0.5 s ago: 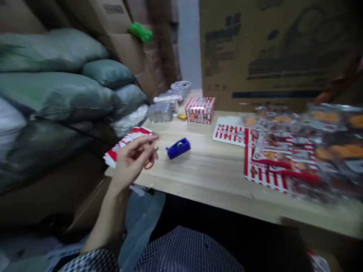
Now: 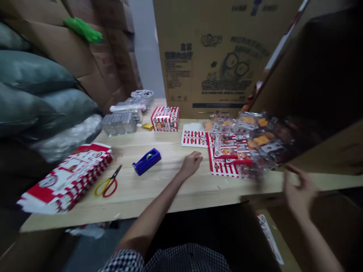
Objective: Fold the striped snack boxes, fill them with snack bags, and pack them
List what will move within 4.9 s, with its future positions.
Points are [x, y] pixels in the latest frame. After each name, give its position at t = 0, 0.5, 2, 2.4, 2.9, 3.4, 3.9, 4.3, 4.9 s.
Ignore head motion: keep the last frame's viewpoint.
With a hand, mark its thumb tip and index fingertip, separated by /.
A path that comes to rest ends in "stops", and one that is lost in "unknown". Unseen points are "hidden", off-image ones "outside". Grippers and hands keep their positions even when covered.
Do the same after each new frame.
red-and-white striped snack box: [230, 147] [222, 146] [186, 197] [189, 198] [186, 206] [184, 201] [183, 191] [181, 203] [181, 206]
scissors with red and yellow handles: [111, 181] [111, 181] [146, 210] [148, 216] [151, 217] [150, 206] [107, 193] [103, 190] [103, 190]
left hand: [201, 158]/[202, 155] [217, 156]/[213, 148] [135, 228]/[146, 211] [137, 233]/[147, 215] [142, 229]/[148, 219] [144, 217]/[149, 211] [109, 195]/[106, 197] [165, 204]/[165, 186] [159, 205]/[163, 192]

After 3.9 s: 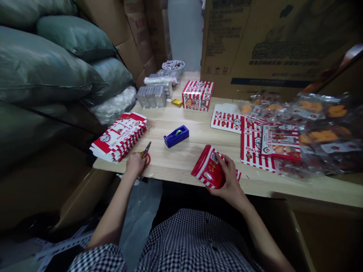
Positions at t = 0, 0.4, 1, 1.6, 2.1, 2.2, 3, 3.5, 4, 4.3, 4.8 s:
red-and-white striped snack box: [215, 170] [214, 180] [212, 182] [217, 171] [223, 170] [223, 170] [218, 165] [218, 178] [212, 185] [211, 184] [210, 182]
clear snack bag with orange pieces: hidden hidden [192, 175] [182, 158] [182, 166] [186, 170] [173, 163] [175, 166] [173, 168] [172, 168] [177, 173]
left hand: [146, 157]/[144, 158] [198, 177]/[197, 161] [191, 175]/[194, 166] [169, 153]/[169, 156] [162, 147]/[159, 147] [165, 146]/[165, 148] [161, 159]/[160, 150] [167, 159]/[166, 154] [168, 160]/[166, 155] [166, 161]/[164, 157] [175, 167]/[172, 165]
right hand: [209, 184]/[217, 155] [210, 194]/[212, 164] [209, 198]/[212, 167] [210, 182]/[207, 158] [203, 162]/[205, 145] [196, 167]/[194, 155] [210, 178]/[213, 152] [215, 194]/[206, 167] [208, 199]/[201, 172] stops

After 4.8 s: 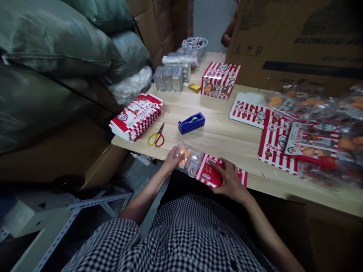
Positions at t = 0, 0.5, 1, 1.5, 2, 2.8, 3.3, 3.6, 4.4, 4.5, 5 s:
red-and-white striped snack box: [221, 173] [219, 172] [217, 174] [219, 170] [227, 157] [233, 154] stops
clear snack bag with orange pieces: [188, 159] [188, 156] [186, 158] [200, 152] [232, 138] hidden hidden hidden hidden hidden hidden
left hand: [187, 154]/[183, 151] [182, 146]/[178, 136] [182, 147]/[181, 133] [205, 161]/[207, 142] [221, 156]/[230, 142] [221, 146]/[223, 141] [215, 139]/[224, 136] [221, 143]/[225, 138] [221, 142]/[230, 136] [221, 140]/[229, 135] [224, 140]/[231, 135]
right hand: [214, 187]/[211, 163] [211, 184]/[209, 159] [209, 187]/[210, 160] [205, 176]/[218, 153] [211, 167]/[257, 152] [249, 152]/[243, 150] [249, 148]/[244, 145] [247, 148]/[243, 146] [257, 147]/[246, 138] [258, 147]/[247, 138] [257, 150]/[248, 144]

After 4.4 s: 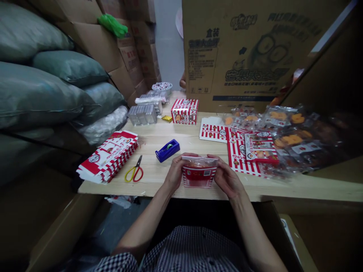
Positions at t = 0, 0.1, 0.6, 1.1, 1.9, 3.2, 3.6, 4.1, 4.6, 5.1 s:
red-and-white striped snack box: [199, 172] [199, 171] [200, 173] [197, 180] [195, 182] [197, 223] stops
left hand: [191, 164]/[196, 156] [190, 162]/[196, 155] [192, 161]/[197, 155] [197, 170]/[196, 167] [186, 171]/[191, 165] [195, 192]/[196, 191] [195, 193]/[195, 192] [187, 197]/[196, 194] [184, 202]/[193, 194] [171, 172]/[173, 167]
right hand: [217, 161]/[209, 156] [217, 161]/[209, 155] [216, 164]/[210, 160] [214, 170]/[206, 165] [208, 166]/[203, 164] [204, 192]/[201, 189] [205, 192]/[203, 189] [210, 197]/[203, 192] [207, 202]/[202, 199] [200, 195]/[196, 192]

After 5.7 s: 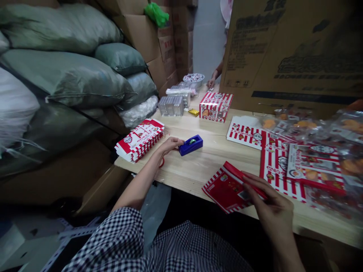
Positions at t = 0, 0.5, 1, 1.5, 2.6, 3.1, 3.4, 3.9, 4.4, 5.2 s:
red-and-white striped snack box: [231, 189] [221, 178] [216, 180] [216, 175] outside outside outside outside hidden hidden
red-and-white striped snack box: [315, 166] [315, 166] [315, 166] [315, 166] [315, 166] [315, 166] [315, 166] [309, 157] [227, 178] [222, 187]
scissors with red and yellow handles: [161, 161] [161, 161] [161, 161] [161, 161] [161, 161] [161, 161] [161, 161] [161, 161] [161, 161] [180, 193]
left hand: [185, 145]/[182, 147] [179, 150]/[177, 153] [209, 177]/[201, 156] [214, 175]/[200, 158] [267, 213]/[287, 203] [246, 182]/[246, 173] [296, 166]/[278, 157] [298, 172]/[284, 158] [182, 161]/[183, 160] [184, 206]/[187, 204]
right hand: [247, 187]/[245, 180] [235, 182]/[230, 174] [220, 185]/[222, 173] [222, 186]/[215, 175] outside unknown

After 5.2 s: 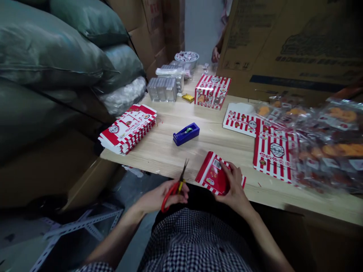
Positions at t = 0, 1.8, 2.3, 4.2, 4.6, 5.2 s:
red-and-white striped snack box: [220, 175] [219, 197] [228, 180] [224, 173] [245, 180] [223, 169]
scissors with red and yellow handles: [179, 185] [180, 180] [158, 137] hidden [158, 137] [158, 137]
clear snack bag with orange pieces: hidden hidden hidden [174, 143] [209, 163] [176, 152]
left hand: [186, 199]/[188, 196] [186, 186]/[183, 193] [164, 138]/[162, 138] [155, 136]/[154, 138] [175, 149]/[183, 144] [166, 155]/[161, 145]
right hand: [214, 190]/[221, 163] [216, 214]/[220, 180] [222, 195]/[229, 167] [217, 175]/[222, 156] [220, 164]/[219, 158] [211, 181]/[224, 154]

